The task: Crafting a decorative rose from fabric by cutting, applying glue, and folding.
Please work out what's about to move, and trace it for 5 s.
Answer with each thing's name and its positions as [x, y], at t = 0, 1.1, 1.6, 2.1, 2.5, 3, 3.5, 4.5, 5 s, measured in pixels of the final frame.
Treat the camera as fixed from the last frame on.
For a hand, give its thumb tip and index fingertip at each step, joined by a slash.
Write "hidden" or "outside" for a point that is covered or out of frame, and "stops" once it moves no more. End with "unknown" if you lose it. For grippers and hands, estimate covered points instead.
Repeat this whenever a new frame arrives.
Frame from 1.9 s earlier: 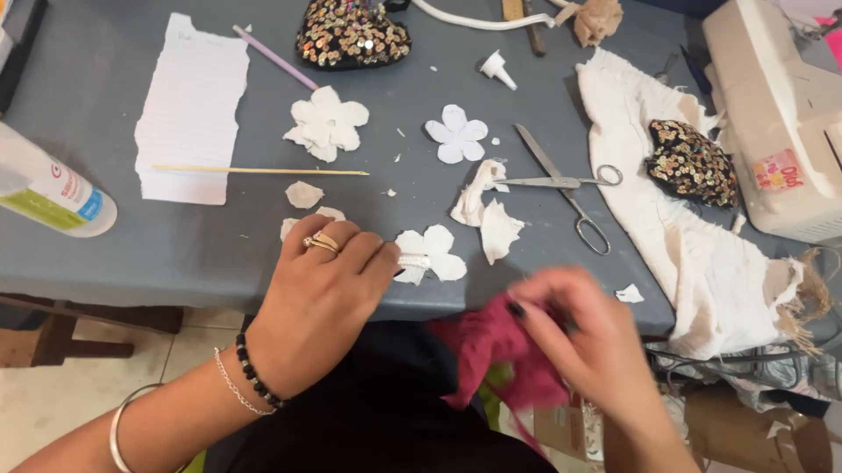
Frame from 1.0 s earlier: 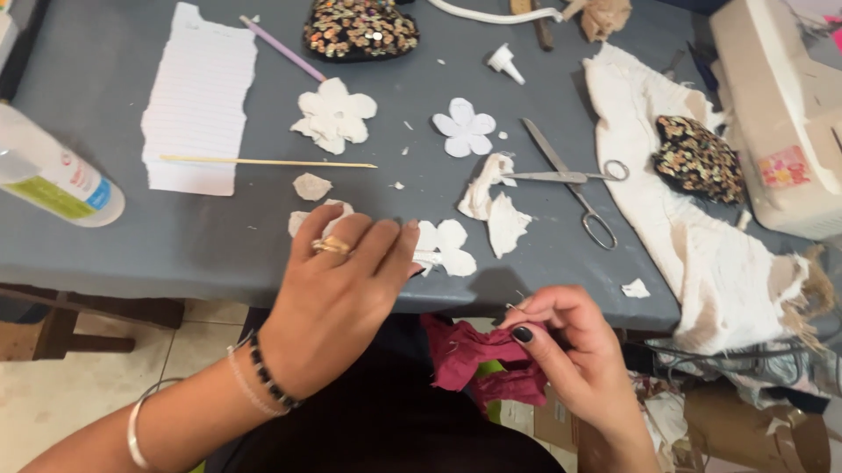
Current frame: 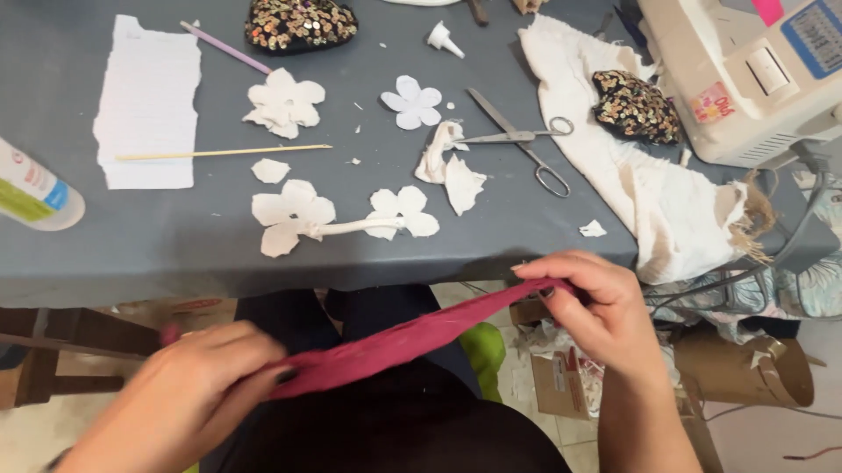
large burgundy fabric: [408, 342] [417, 294] [414, 306] [427, 310] [445, 297] [447, 277] [467, 289] [469, 261] [461, 268]
metal scissors: [514, 135] [520, 148] [633, 88] [627, 110] [566, 258] [600, 255] [489, 324] [482, 302] [481, 301]
twisted white fabric scrap: [438, 151] [438, 151] [518, 40] [488, 90] stops
left hand: [282, 375]/[274, 381] [393, 329]/[424, 279] [393, 321]/[411, 283] [400, 311]/[433, 300] [436, 309]/[465, 307] [442, 281]/[467, 247] [486, 274]/[497, 250] [477, 273]/[489, 225] [474, 275]/[485, 255]
right hand: [551, 287]/[522, 274] [566, 166]/[548, 141] [629, 135]/[677, 108] [631, 159]/[696, 138] [470, 297]/[499, 283] [504, 268]/[527, 257] [490, 377]/[471, 349] [468, 352]/[472, 348] [471, 364]/[473, 353]

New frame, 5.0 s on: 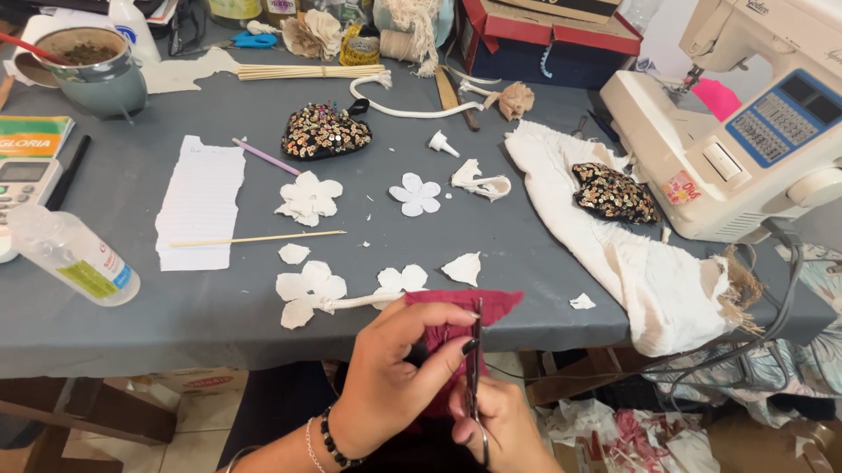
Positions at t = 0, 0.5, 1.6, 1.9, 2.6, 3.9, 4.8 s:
large burgundy fabric: [450, 335] [456, 348] [446, 386] [443, 379] [441, 397] [448, 378] [420, 360]
metal scissors: [474, 368] [484, 372] [483, 405] [535, 386] [608, 310] [574, 329] [500, 397]
triangular burgundy scrap: hidden hidden hidden hidden [511, 334] [519, 205] [519, 205]
left hand: [462, 342]/[470, 323] [461, 340]/[420, 285] [471, 378]/[451, 375] [466, 382]/[449, 379] [463, 388]/[457, 379] [436, 341]/[441, 352] [435, 337]/[433, 354]
right hand: [463, 429]/[469, 422] [473, 421]/[475, 430] [509, 454]/[461, 455] [532, 451]/[489, 444] [529, 321]/[517, 324] [500, 353]/[510, 366] [487, 450]/[483, 432]

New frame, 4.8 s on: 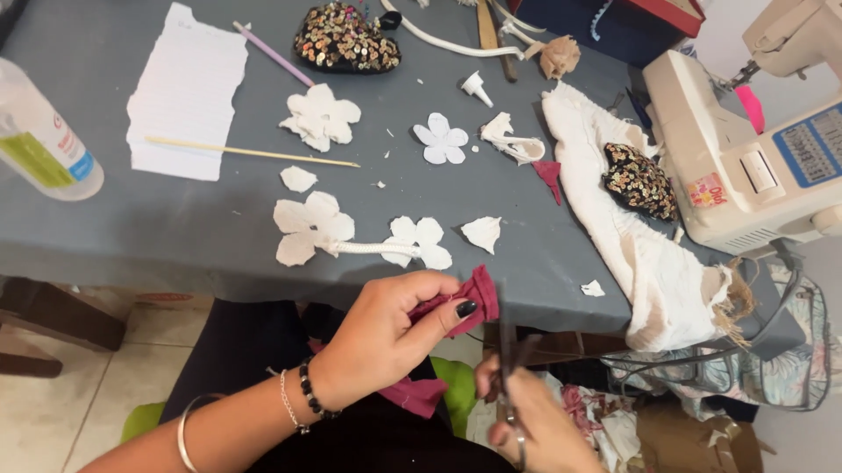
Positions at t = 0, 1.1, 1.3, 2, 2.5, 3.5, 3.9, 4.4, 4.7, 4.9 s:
large burgundy fabric: [441, 328] [439, 382] [457, 366] [511, 338] [497, 331] [503, 358] [512, 368] [533, 340] [529, 340] [529, 334]
metal scissors: [507, 374] [521, 351] [580, 299] [609, 301] [619, 279] [613, 348] [622, 349] [540, 411] [532, 400] [531, 398]
left hand: [461, 307]/[455, 324] [512, 312]/[488, 335] [563, 258]/[536, 281] [567, 285]/[557, 302] [489, 277]/[498, 285] [486, 384]/[530, 361] [508, 388]/[541, 356] [523, 372]/[556, 313] [519, 373]/[552, 309] [516, 371]/[548, 297]
right hand: [494, 429]/[477, 404] [522, 395]/[523, 392] [584, 342]/[578, 366] [570, 334]/[567, 307] [544, 306]/[553, 308] [531, 359]/[533, 369] [550, 363]/[550, 357] [547, 463]/[532, 457] [525, 446]/[523, 450] [525, 446]/[522, 450]

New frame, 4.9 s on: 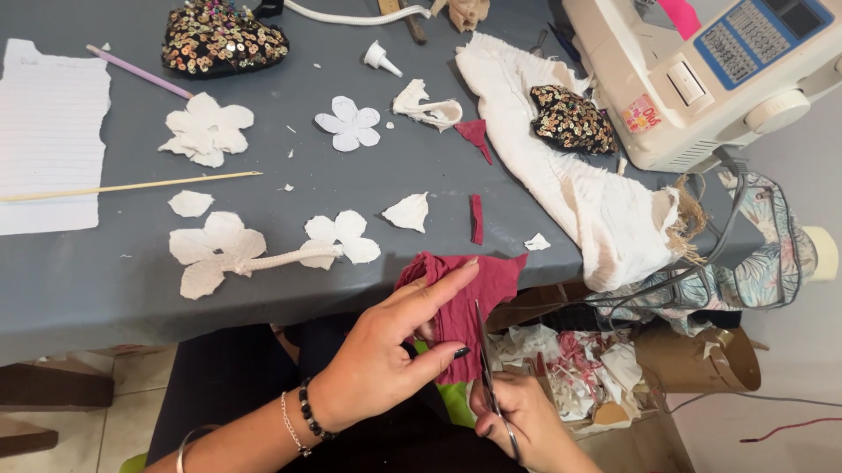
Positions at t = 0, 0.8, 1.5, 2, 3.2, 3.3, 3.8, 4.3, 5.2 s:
large burgundy fabric: [460, 309] [461, 304] [463, 309] [461, 316] [437, 373] [438, 374] [427, 389] [450, 401] [690, 225]
metal scissors: [485, 368] [487, 367] [487, 366] [489, 362] [473, 386] [470, 387] [449, 393] [466, 384] outside
left hand: [455, 349]/[471, 268] [455, 354]/[470, 267] [465, 373]/[473, 276] [453, 358]/[473, 287] [438, 395]/[465, 344] [433, 394]/[461, 348] [427, 414]/[457, 378] [428, 419]/[452, 394] [437, 411]/[454, 395]
right hand: [480, 419]/[488, 421] [482, 425]/[490, 427] [483, 423]/[491, 425] [482, 423]/[487, 426] [493, 439]/[524, 443] [493, 443]/[524, 443] [497, 451]/[493, 446] [480, 445]/[497, 440] [751, 157]/[746, 134]

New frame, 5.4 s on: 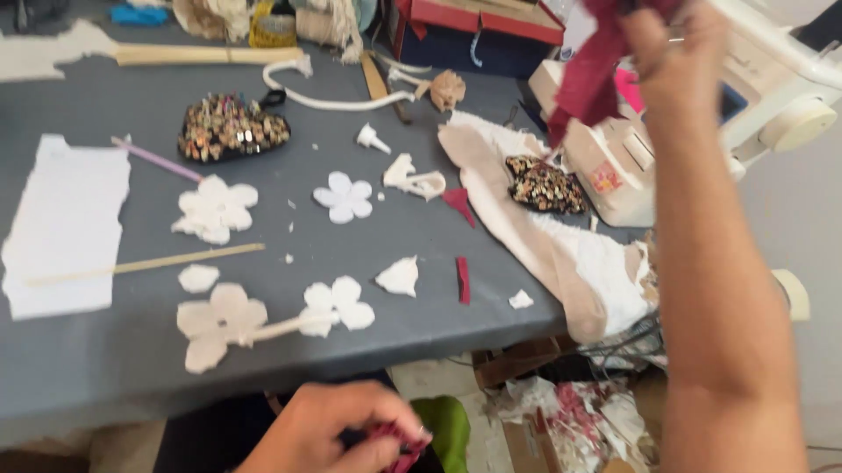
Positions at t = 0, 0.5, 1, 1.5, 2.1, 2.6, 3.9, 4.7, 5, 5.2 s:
large burgundy fabric: [595, 59] [457, 105] [473, 121] stops
metal scissors: [603, 155] [486, 89] [498, 105] stops
small wrinkled burgundy fabric piece: [395, 447] [339, 472] outside outside [265, 425] [317, 408] [309, 405] [327, 410] [327, 431] [320, 423]
right hand: [628, 13]/[627, 6] [474, 108]/[501, 132] [514, 121]/[513, 116] [424, 276]/[416, 269] [300, 423]/[293, 407] [347, 385]/[342, 376] [357, 397]/[345, 376] [351, 385]/[363, 374] [348, 403]/[350, 384] [353, 397]/[353, 380]

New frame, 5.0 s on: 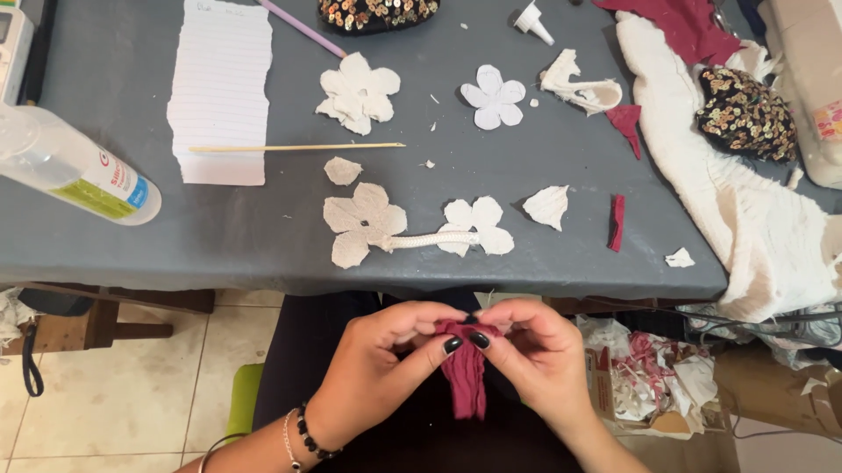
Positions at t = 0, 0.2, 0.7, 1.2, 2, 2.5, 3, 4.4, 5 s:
small wrinkled burgundy fabric piece: [464, 363] [458, 354] [473, 331] [543, 297] [550, 251] [445, 284] [462, 222] [510, 281] [486, 280]
short white cord: [432, 240] [432, 240] [432, 240] [462, 238] [462, 183] [426, 206] [423, 213] [489, 275] [480, 267]
larger white fabric flower: [363, 223] [363, 223] [363, 223] [363, 223] [363, 223] [409, 278] [443, 229] [448, 213] [448, 213]
smaller white fabric flower: [475, 226] [475, 226] [475, 226] [475, 226] [486, 210] [448, 213] [434, 199] [418, 204] [418, 204]
left hand: [454, 341]/[464, 317] [444, 336]/[431, 318] [454, 350]/[475, 340] [462, 232]/[452, 232] [449, 171]/[458, 177] [407, 194]/[416, 203] [393, 197]/[409, 191] [467, 290]/[484, 234] [462, 271]/[465, 266]
right hand: [482, 337]/[486, 319] [487, 332]/[488, 315] [484, 348]/[485, 304] [552, 295]/[554, 276] [565, 253]/[566, 232] [450, 281]/[444, 265] [462, 229]/[456, 209] [526, 262]/[519, 246] [508, 282]/[504, 243]

